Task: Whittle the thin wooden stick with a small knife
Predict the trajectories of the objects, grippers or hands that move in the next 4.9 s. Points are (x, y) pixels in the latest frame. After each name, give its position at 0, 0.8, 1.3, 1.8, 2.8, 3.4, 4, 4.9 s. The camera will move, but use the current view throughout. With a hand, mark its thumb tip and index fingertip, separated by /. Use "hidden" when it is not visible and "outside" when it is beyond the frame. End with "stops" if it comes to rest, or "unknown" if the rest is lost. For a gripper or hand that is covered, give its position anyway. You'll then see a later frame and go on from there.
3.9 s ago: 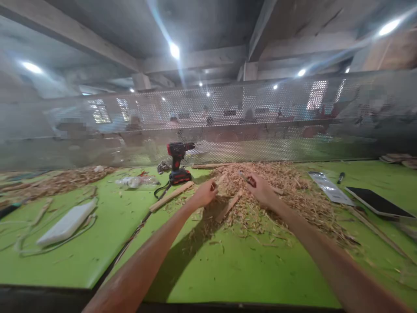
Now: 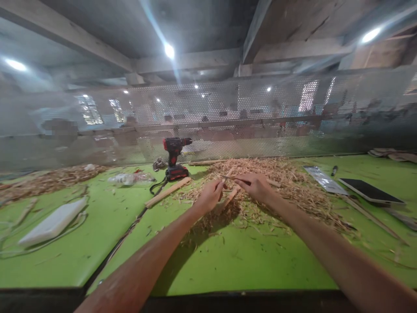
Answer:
small knife: (231, 177) (236, 178) (264, 165) (233, 178) (248, 173) (232, 177) (235, 178) (235, 174)
right hand: (236, 180)/(231, 179) (241, 179)/(235, 177) (263, 164)/(260, 163) (239, 178)/(235, 177) (258, 172)/(256, 172) (236, 179)/(231, 179) (241, 178)/(237, 176) unknown

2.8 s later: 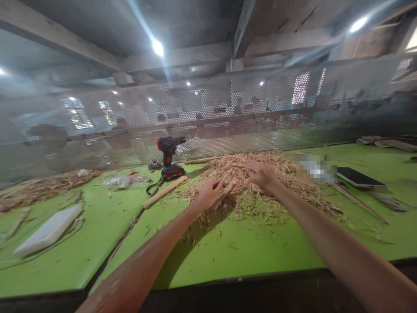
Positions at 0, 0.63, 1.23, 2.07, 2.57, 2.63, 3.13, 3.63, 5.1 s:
thin wooden stick: (223, 180) (219, 178) (221, 178) (224, 182) (218, 175) (220, 175) (221, 178) (218, 172) (220, 176)
small knife: (242, 168) (227, 173) (230, 173) (230, 169) (230, 167) (230, 168) (233, 170) (239, 165) (228, 173)
right hand: (252, 166)/(250, 166) (231, 174)/(226, 174) (236, 173)/(232, 171) unknown

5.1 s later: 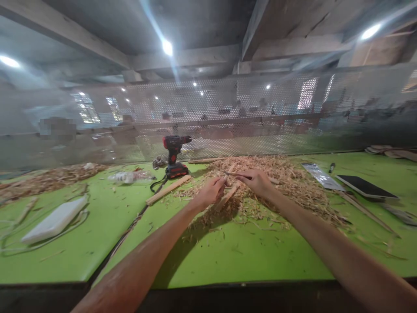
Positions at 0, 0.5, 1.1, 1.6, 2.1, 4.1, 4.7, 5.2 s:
small knife: (233, 175) (234, 175) (238, 174) (257, 163) (231, 174) (274, 160) (233, 177) (253, 165)
right hand: (236, 175)/(232, 177) (239, 175)/(236, 176) (242, 174)/(241, 175) (253, 163)/(252, 167) (233, 176)/(229, 175) (269, 158)/(268, 157) (234, 178)/(231, 179) (253, 167)/(250, 167)

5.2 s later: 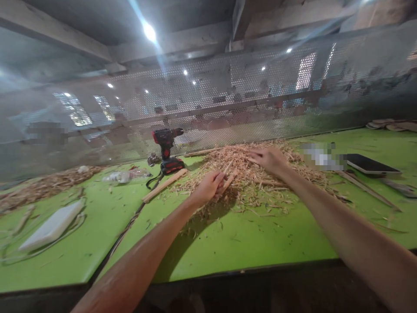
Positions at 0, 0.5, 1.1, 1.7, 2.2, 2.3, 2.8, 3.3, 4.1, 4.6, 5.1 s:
thin wooden stick: (225, 170) (229, 175) (241, 181) (246, 185) (249, 187) (251, 188) (251, 203) (257, 203) (257, 213) (259, 208) (263, 208)
left hand: (227, 171)/(226, 181) (227, 176)/(222, 187) (237, 180)/(238, 177) (239, 185)/(235, 189) (240, 187)/(235, 189) (240, 188)/(235, 190) (240, 191)/(236, 199) (251, 202)/(238, 200) (248, 198)/(241, 205) (251, 199)/(242, 202) (257, 203)/(244, 204)

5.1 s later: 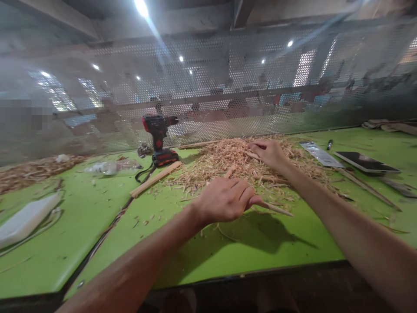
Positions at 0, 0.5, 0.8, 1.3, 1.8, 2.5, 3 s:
thin wooden stick: (268, 206) (238, 163) (227, 156) (226, 155) (223, 160) (219, 154) (220, 160)
small knife: (251, 143) (250, 144) (247, 146) (232, 155) (236, 153) (230, 152) (224, 156)
left hand: (262, 200)/(246, 200) (235, 163)/(233, 178) (231, 159)/(228, 161) (229, 159)/(228, 161) (229, 162)/(228, 168) (224, 158)/(224, 161) (222, 161)/(222, 169)
right hand: (248, 144)/(246, 145) (250, 145)/(247, 147) (247, 148)/(241, 149) (236, 157)/(230, 155) (243, 154)/(238, 156) (225, 157)/(229, 158) (239, 156)/(234, 156)

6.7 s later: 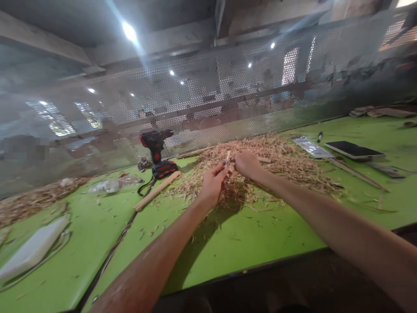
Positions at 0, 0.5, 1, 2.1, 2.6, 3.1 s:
small knife: (231, 161) (234, 159) (261, 146) (252, 149) (247, 150) (242, 152)
left hand: (234, 167)/(231, 164) (237, 168)/(232, 164) (238, 171)/(235, 165) (238, 171)/(237, 165) (236, 167)/(232, 163) (241, 173)/(238, 163)
right hand: (236, 162)/(237, 163) (241, 161)/(241, 163) (259, 147)/(262, 152) (256, 148)/(259, 151) unknown

